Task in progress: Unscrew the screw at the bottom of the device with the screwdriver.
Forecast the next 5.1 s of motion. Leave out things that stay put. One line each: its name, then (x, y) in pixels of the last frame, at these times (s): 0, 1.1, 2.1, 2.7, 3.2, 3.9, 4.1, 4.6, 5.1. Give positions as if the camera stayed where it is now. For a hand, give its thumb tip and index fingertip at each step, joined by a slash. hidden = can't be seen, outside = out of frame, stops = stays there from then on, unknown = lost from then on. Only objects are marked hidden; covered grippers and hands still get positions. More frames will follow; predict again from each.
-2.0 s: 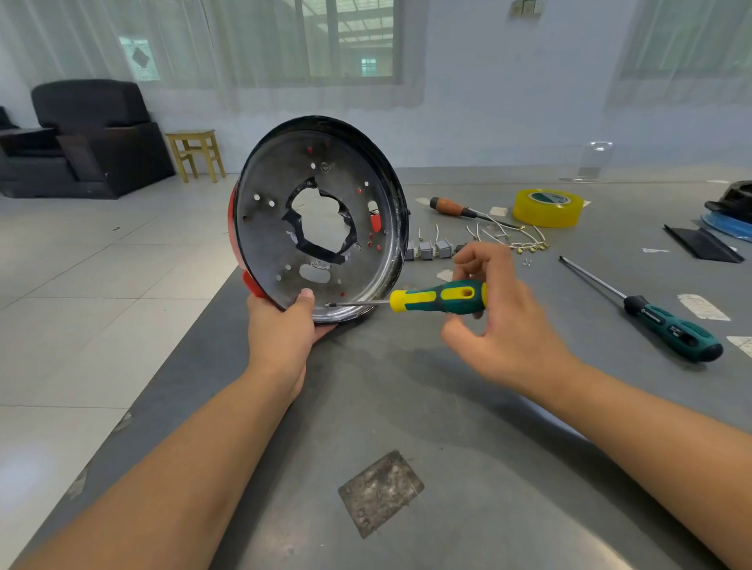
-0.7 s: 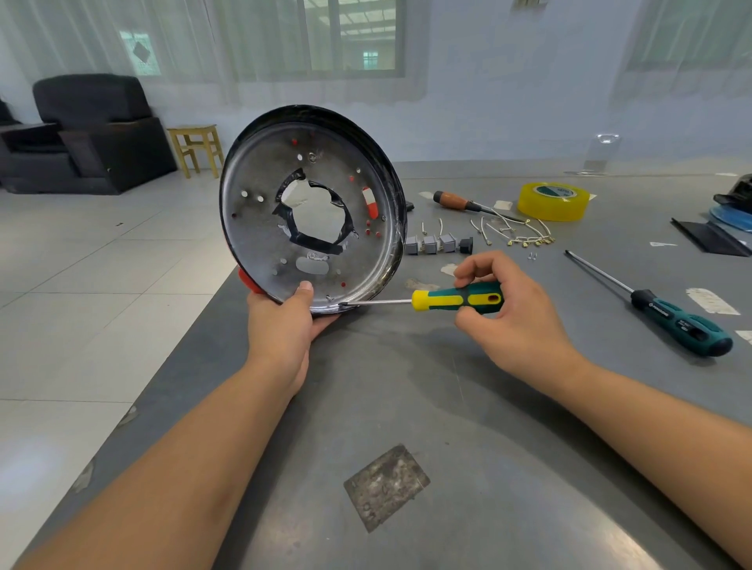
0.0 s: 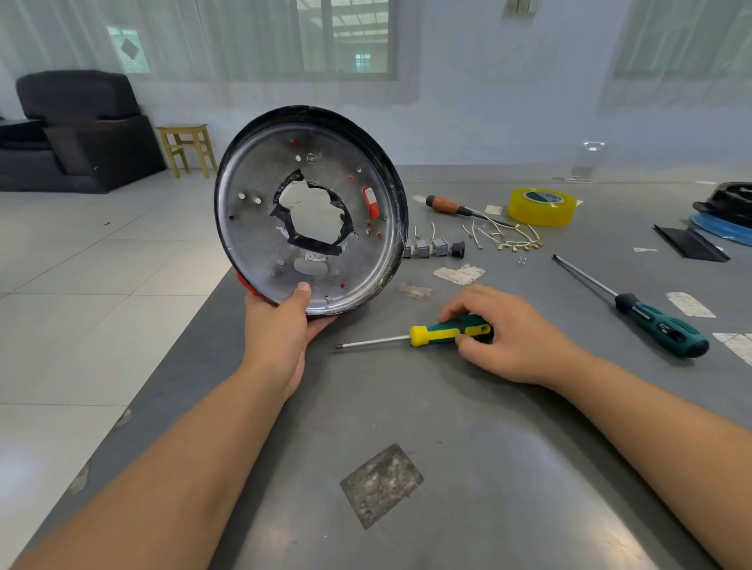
round black-rimmed metal plate: (311, 212) (324, 212) (330, 218) (332, 220) (364, 234) (314, 197) (314, 204) (298, 209) (307, 214)
red plastic ring: (243, 282) (252, 276) (257, 276) (258, 274) (432, 248) hidden hidden hidden (354, 276)
left hand: (305, 288)/(292, 271) (311, 286)/(297, 267) (313, 286)/(299, 264) (313, 286)/(302, 262) (293, 250)/(318, 268) (322, 259)/(315, 256) (324, 281)/(319, 264) (314, 287)/(309, 276) (312, 292)/(298, 277)
right hand: (459, 337)/(442, 323) (365, 283)/(374, 284) (533, 262)/(528, 262) (538, 267)/(536, 256) (435, 231)/(431, 250) (372, 265)/(367, 251) (367, 275)/(371, 257) (374, 257)/(383, 257) (419, 337)/(416, 325)

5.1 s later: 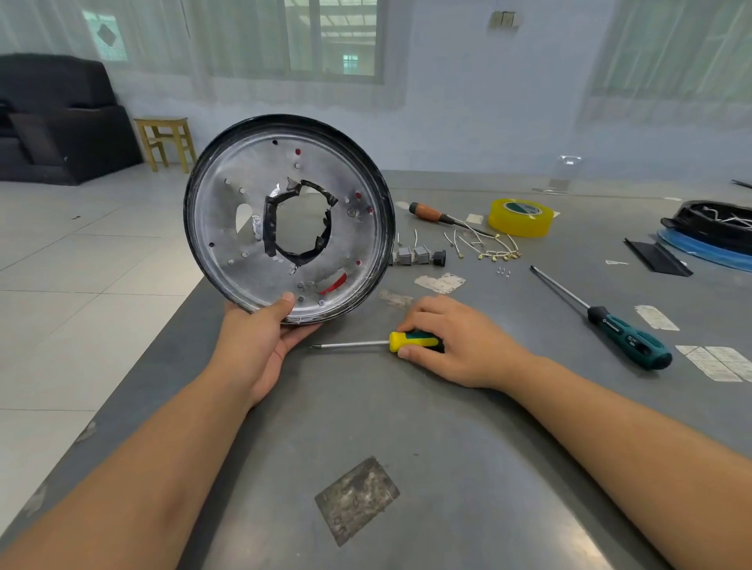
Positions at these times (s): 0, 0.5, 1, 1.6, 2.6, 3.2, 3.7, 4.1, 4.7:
red plastic ring: (335, 283) (330, 286) (209, 157) (214, 211) (194, 217) (200, 219) (199, 215) stops
yellow and green screwdriver: (404, 342) (404, 330) (397, 333) (375, 320) (382, 297) (389, 294) stops
small silver screw: (322, 297) (320, 303) (320, 304) (318, 305) stops
left hand: (292, 300)/(278, 283) (291, 301)/(267, 279) (292, 298)/(264, 277) (288, 295)/(257, 276) (280, 297)/(245, 280) (285, 299)/(252, 284) stops
right hand: (399, 348)/(397, 334) (400, 335)/(400, 324) (390, 335)/(394, 330) (417, 325)/(400, 319) (407, 311)/(416, 278) (420, 300)/(416, 263) (420, 274)/(428, 245) (425, 284)/(425, 246) (419, 299)/(428, 251)

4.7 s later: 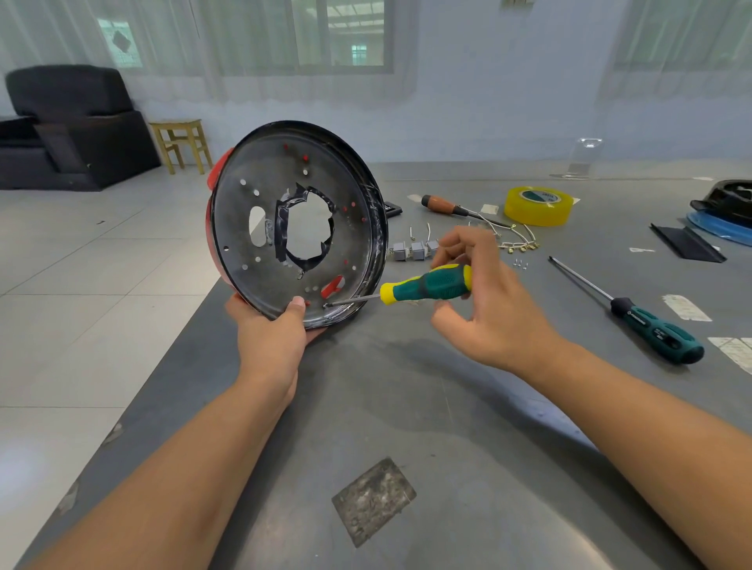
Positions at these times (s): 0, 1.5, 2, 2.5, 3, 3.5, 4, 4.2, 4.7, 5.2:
round black-rimmed metal plate: (300, 224) (294, 222) (285, 222) (299, 219) (312, 216) (317, 218) (311, 220) (315, 222) stops
red plastic ring: (211, 217) (205, 179) (192, 182) (206, 176) (222, 163) (225, 188) (223, 166) (226, 165) (228, 167) (232, 168)
yellow and green screwdriver: (405, 290) (416, 291) (433, 313) (413, 327) (426, 323) stops
small silver screw: (325, 304) (327, 305) (318, 303) (328, 302) (362, 294) (397, 285) (432, 276) (451, 275) (493, 271) (526, 268)
left hand: (298, 299)/(266, 285) (297, 298)/(266, 284) (295, 297)/(264, 285) (301, 295)/(273, 281) (306, 293)/(277, 276) (307, 294)/(278, 282) (307, 294)/(274, 277) (308, 295)/(278, 278) stops
right hand: (431, 297)/(440, 248) (443, 299)/(442, 275) (462, 313)/(459, 290) (434, 320)/(430, 309) (329, 295)/(346, 299) (332, 298)/(344, 308) (437, 273)/(431, 266) (496, 282)/(493, 281) (528, 280)/(515, 276) (535, 269)/(531, 270)

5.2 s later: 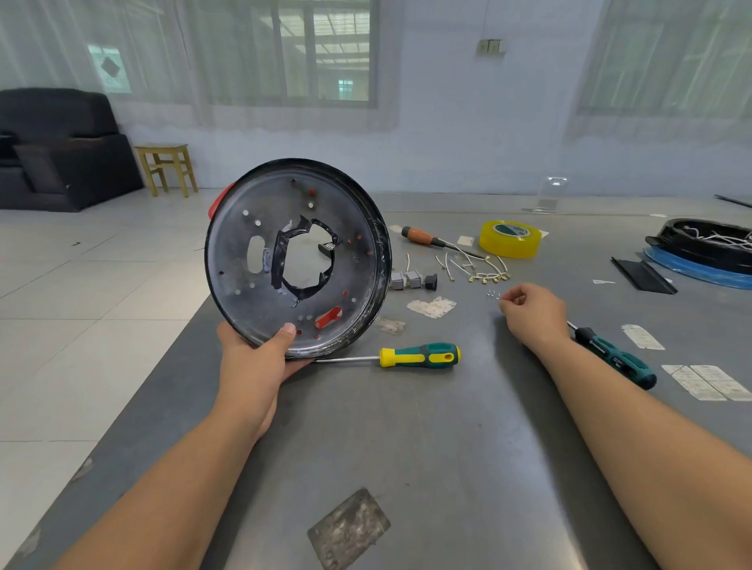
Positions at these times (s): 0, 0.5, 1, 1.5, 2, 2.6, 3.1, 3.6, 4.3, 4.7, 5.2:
round black-rimmed metal plate: (298, 259) (296, 258) (298, 259) (298, 257) (316, 264) (347, 284) (371, 303) (427, 320) (443, 345) (458, 304) (452, 329)
red plastic ring: (219, 203) (218, 202) (222, 202) (214, 203) (242, 201) (258, 246) (274, 290) (299, 275) (265, 338) (261, 347) (259, 355)
yellow and green screwdriver: (396, 357) (396, 357) (396, 357) (430, 359) (546, 320) (563, 338) stops
left hand: (290, 325)/(261, 310) (289, 325)/(261, 307) (291, 324)/(261, 308) (292, 328)/(264, 307) (302, 332)/(277, 310) (305, 330)/(303, 316) (265, 290)/(317, 294) (273, 272)/(271, 262) (284, 377)/(260, 389) (317, 376)/(302, 356) (360, 290)/(372, 307)
right hand: (506, 299)/(502, 301) (499, 288)/(494, 287) (460, 299)/(458, 302) (422, 357)/(423, 346) (554, 326)/(562, 335) (424, 308)/(421, 307) (440, 328)/(427, 325) (494, 319)/(485, 318) (511, 335)/(504, 331) (528, 305)/(520, 292) (531, 350)/(517, 314)

